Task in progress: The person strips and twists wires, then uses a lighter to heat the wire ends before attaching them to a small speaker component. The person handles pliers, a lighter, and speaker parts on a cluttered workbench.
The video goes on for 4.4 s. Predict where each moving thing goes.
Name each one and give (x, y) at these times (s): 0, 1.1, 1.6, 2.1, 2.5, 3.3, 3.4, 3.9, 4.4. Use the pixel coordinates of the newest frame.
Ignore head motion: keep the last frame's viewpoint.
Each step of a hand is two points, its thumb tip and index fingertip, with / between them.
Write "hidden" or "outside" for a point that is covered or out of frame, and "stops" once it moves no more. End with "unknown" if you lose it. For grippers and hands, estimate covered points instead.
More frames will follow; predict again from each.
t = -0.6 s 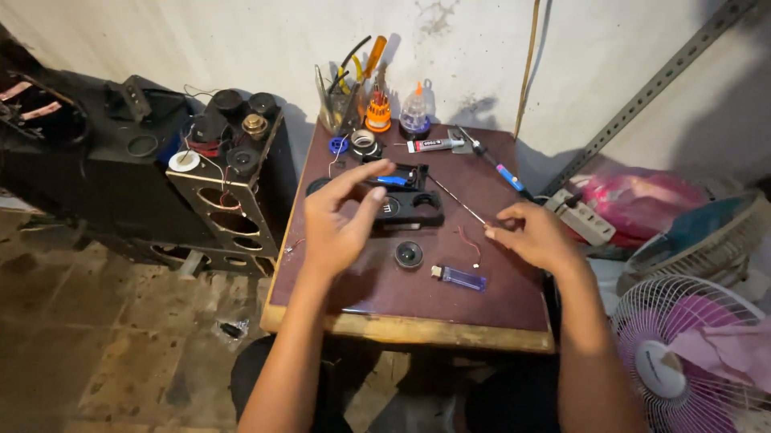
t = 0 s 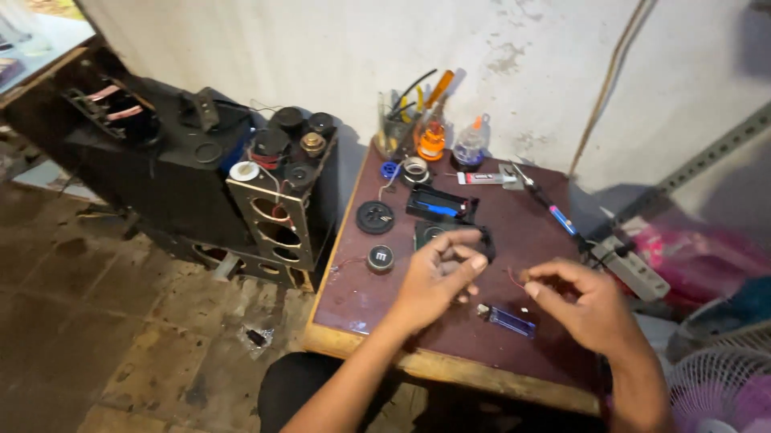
red-handled screwdriver: (518, 281) (450, 67) (435, 54) (447, 54) (435, 91) (433, 109) stops
purple lighter: (506, 320) (506, 320) (506, 320) (506, 320) (506, 320) (509, 318) (511, 328) (502, 281) (424, 230)
left hand: (476, 255)/(472, 237) (332, 200)/(355, 207) (335, 202)/(353, 207) (339, 203)/(356, 207) (366, 208)/(377, 212) (474, 307)/(482, 269) (481, 312)/(487, 269) (486, 285)/(483, 250) (415, 214)/(416, 219)
right hand: (534, 285)/(530, 278) (453, 46)/(466, 55) (431, 11)/(454, 30) outside (436, 63)/(445, 77) (510, 330)/(513, 315) (510, 345)/(516, 324) (487, 290)/(505, 274) (485, 287)/(472, 283)

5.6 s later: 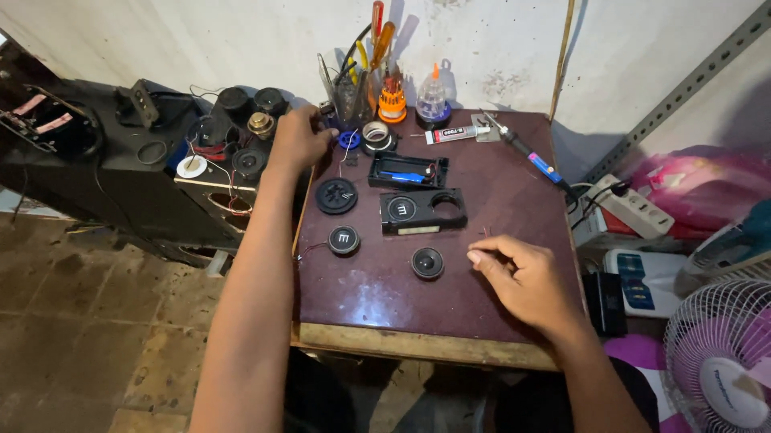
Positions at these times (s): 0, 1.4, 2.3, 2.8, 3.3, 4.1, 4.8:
small round black speaker driver: (426, 262) (555, 217) (518, 232) (504, 243) (574, 228) (440, 275) (375, 258)
short red wire with white connector: (487, 233) (487, 233) (487, 233) (508, 267) (575, 256) hidden hidden
light pink cloth: (759, 339) (759, 339) (759, 339) (759, 339) (759, 339) (759, 339) outside
left hand: (333, 131)/(322, 124) (447, 315)/(420, 263) (467, 320)/(416, 258) (483, 331)/(446, 261) (528, 419)/(540, 340) (435, 238)/(459, 252) (367, 226)/(388, 240)
right hand: (478, 257)/(472, 249) (551, 221)/(551, 208) (508, 243)/(510, 231) (487, 258)/(492, 238) (583, 229)/(569, 218) (477, 326)/(485, 261) outside

